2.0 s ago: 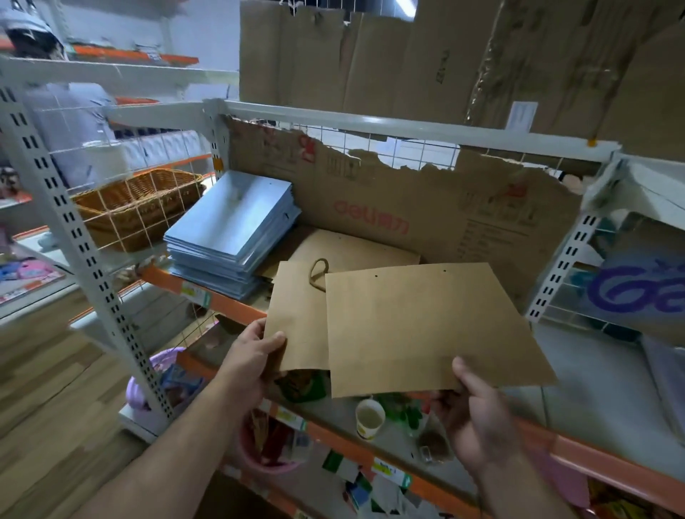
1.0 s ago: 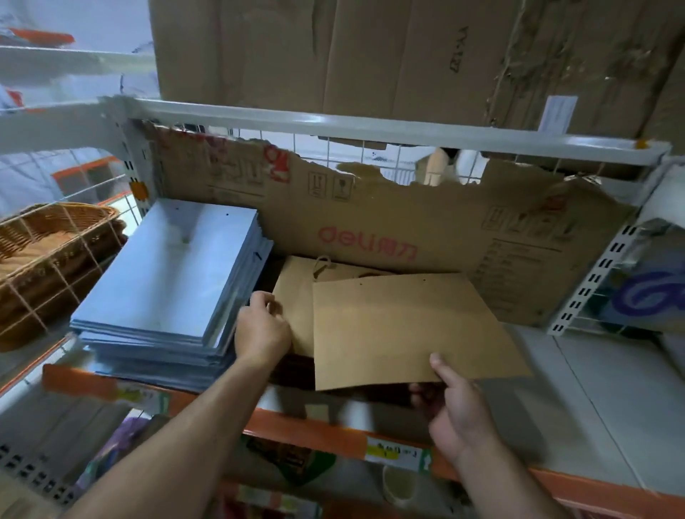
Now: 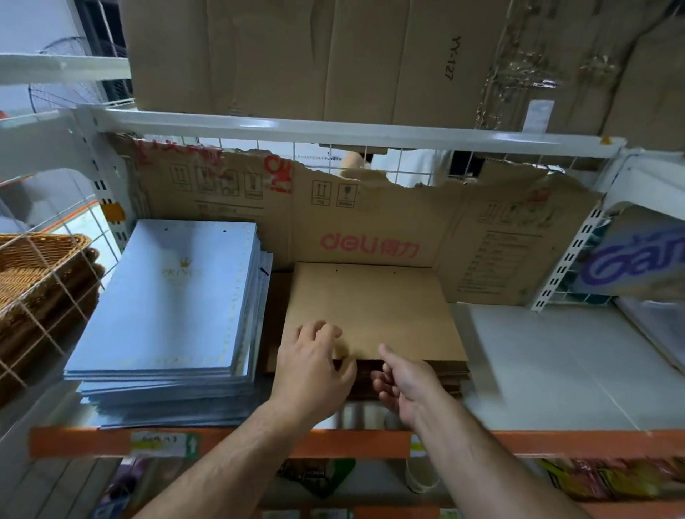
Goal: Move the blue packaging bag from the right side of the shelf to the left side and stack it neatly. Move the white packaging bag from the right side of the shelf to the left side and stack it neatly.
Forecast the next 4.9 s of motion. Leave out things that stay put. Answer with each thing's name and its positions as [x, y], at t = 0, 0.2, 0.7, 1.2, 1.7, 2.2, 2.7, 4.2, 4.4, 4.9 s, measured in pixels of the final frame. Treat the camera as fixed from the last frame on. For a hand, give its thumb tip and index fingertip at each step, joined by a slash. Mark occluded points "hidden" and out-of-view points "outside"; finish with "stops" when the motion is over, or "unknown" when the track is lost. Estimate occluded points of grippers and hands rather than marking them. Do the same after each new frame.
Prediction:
translucent white gift bag: hidden hidden outside outside outside outside outside [613, 351] [557, 354] [505, 351]
translucent white gift bag: hidden hidden outside outside outside outside outside [655, 338] [597, 338] [539, 350]
left hand: [353, 350]/[341, 327] [360, 355]/[352, 330] [387, 379]/[372, 353] [636, 445]/[591, 400] outside outside/[676, 359] outside [627, 399]/[611, 381] [560, 388]/[550, 374] [530, 387]/[515, 375]
right hand: [378, 346]/[378, 367] [379, 369]/[382, 381] [476, 436]/[472, 417] outside outside outside outside outside outside [657, 375]/[667, 372]

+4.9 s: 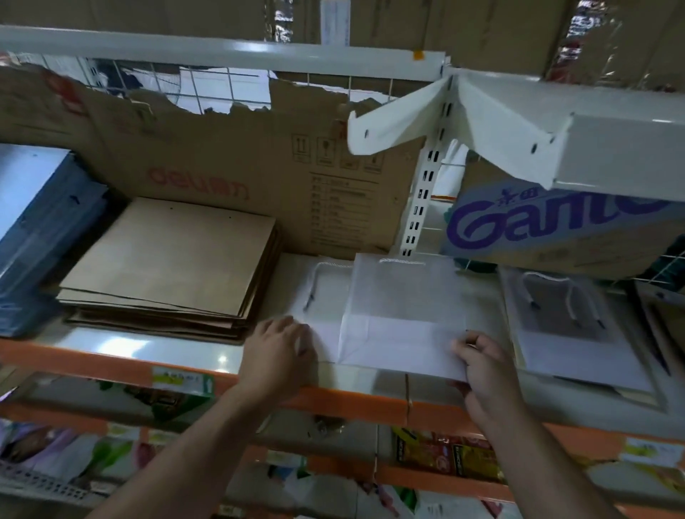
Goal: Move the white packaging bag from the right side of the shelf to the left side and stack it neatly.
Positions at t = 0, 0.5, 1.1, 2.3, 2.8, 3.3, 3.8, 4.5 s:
translucent white gift bag: [405, 315] [346, 294] [335, 305] stops
left hand: [310, 340]/[311, 328] [292, 324]/[281, 298] [327, 346]/[313, 314] [557, 439]/[519, 393] outside outside outside outside
right hand: [450, 345]/[451, 342] [385, 320]/[383, 319] [345, 339]/[361, 317] [655, 469]/[648, 444] outside outside outside outside

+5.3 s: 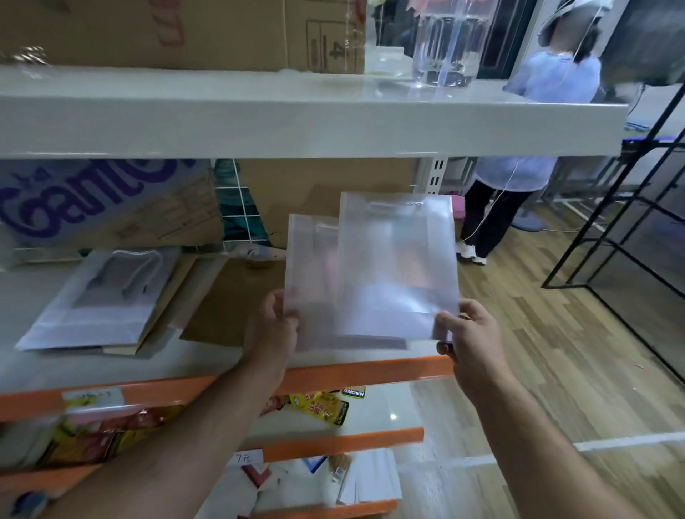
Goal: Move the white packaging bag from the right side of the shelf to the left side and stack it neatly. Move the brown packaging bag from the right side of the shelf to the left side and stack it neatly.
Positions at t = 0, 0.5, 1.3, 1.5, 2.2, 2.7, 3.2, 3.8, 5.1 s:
translucent white gift bag: [319, 284] [174, 329] outside outside outside outside outside hidden hidden
translucent white gift bag: [397, 266] [282, 279] outside outside outside outside outside outside outside
left hand: [293, 320]/[297, 293] [151, 374]/[155, 337] outside outside outside outside outside outside outside
right hand: [438, 330]/[438, 312] [320, 340]/[315, 328] outside outside outside outside outside outside [52, 348]/[66, 342]

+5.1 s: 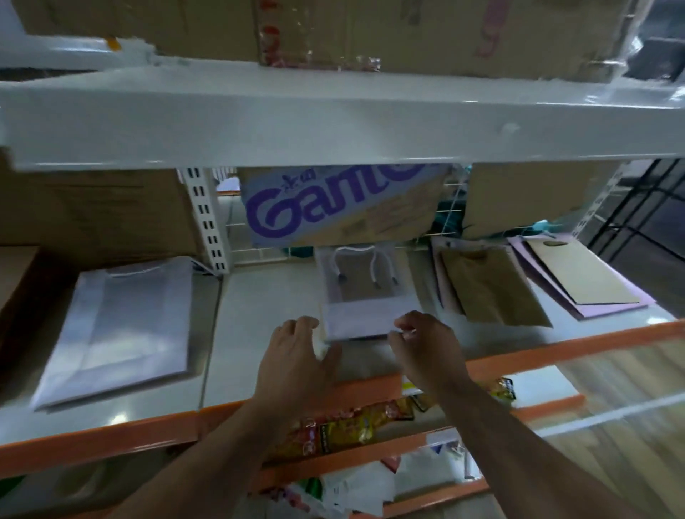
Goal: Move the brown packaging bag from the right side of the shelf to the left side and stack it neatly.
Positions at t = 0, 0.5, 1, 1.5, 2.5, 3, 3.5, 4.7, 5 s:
translucent white gift bag: [366, 291] [366, 291] [371, 290] [365, 286] [153, 318] [141, 326] [137, 313] stops
small brown paper bag: [492, 285] [492, 285] [480, 291] [474, 283] [286, 288] [257, 315] [263, 318] [249, 323] [249, 323]
left hand: [336, 340]/[318, 320] [370, 325]/[336, 309] [349, 318]/[333, 313] [336, 328]/[341, 315] [66, 396]/[70, 367] [104, 374]/[80, 325] [117, 396]/[116, 371] [107, 392]/[113, 369] [194, 377]/[178, 356]
right hand: [396, 335]/[394, 330] [498, 314]/[537, 307] [499, 323]/[542, 313] [518, 306]/[514, 304] [306, 316]/[304, 314] [270, 343]/[266, 345] [277, 337]/[276, 342] [269, 352]/[266, 346] [352, 341]/[346, 346]

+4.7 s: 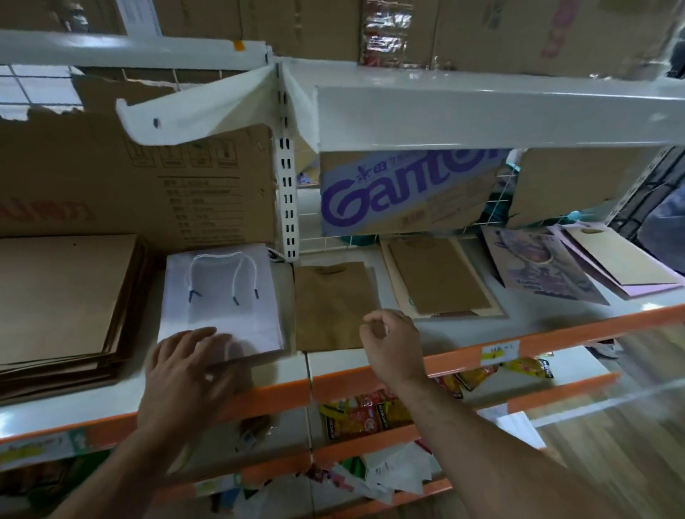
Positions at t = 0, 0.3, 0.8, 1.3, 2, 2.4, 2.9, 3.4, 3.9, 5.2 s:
small brown paper bag: [437, 275] [437, 275] [437, 275] [449, 274] [461, 273] [457, 276] [477, 238] [543, 258] [558, 263] [376, 332]
small brown paper bag: [618, 255] [618, 255] [618, 255] [618, 255] [618, 255] [618, 255] [618, 255] [614, 257] [635, 246] [435, 275]
purple cartoon girl gift bag: [541, 264] [541, 264] [541, 264] [541, 264] [523, 265] [521, 269] [528, 263] stops
left hand: [239, 362]/[229, 344] [308, 349]/[290, 331] [454, 293]/[410, 285] [469, 303]/[421, 296] [481, 290]/[427, 283] [467, 298]/[432, 288] [474, 250]/[469, 249] [552, 264]/[528, 255] [571, 275]/[551, 259] [365, 384]/[356, 361]
right hand: [365, 328]/[361, 323] [440, 317]/[436, 321] [558, 291]/[552, 295] [575, 290]/[594, 286] [583, 282]/[586, 292] [596, 282]/[613, 282] [632, 272]/[643, 267] [642, 283]/[664, 275] outside [490, 295]/[486, 284]

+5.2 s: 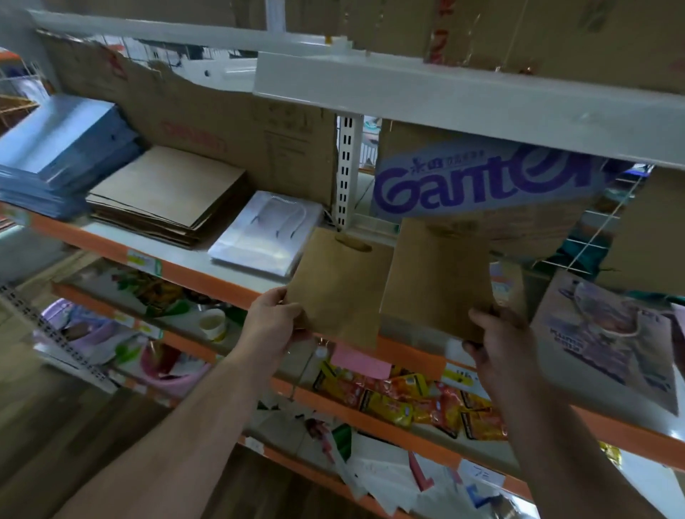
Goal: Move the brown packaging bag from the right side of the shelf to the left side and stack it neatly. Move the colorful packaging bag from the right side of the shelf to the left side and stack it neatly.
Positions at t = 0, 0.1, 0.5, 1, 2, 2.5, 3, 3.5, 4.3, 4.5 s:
small brown paper bag: [340, 287] [341, 281] [347, 266] [339, 256] hidden hidden hidden hidden hidden hidden
small brown paper bag: [439, 277] [436, 272] [430, 257] [414, 261] [344, 257] [342, 263] stops
yellow cartoon girl gift bag: [506, 287] [506, 287] [506, 287] [506, 287] [506, 287] [506, 287] [506, 287] [482, 289] [469, 291] [492, 299]
purple cartoon girl gift bag: [605, 337] [605, 337] [605, 337] [605, 337] [605, 337] [605, 337] [605, 337] [605, 337] [618, 337] outside
left hand: [298, 308]/[303, 291] [304, 296]/[306, 276] [311, 272]/[306, 248] [355, 301]/[350, 270] [322, 282]/[317, 258] [320, 281]/[319, 261] [408, 304]/[401, 277] [451, 313]/[434, 312] [422, 305]/[418, 295] [441, 313]/[437, 301]
right hand: [470, 310]/[473, 299] [467, 301]/[472, 287] [456, 276]/[467, 264] [436, 279]/[440, 270] [332, 285]/[349, 265] [345, 286]/[358, 272] [511, 336]/[513, 330] [522, 345]/[516, 348] [619, 362]/[623, 357] outside

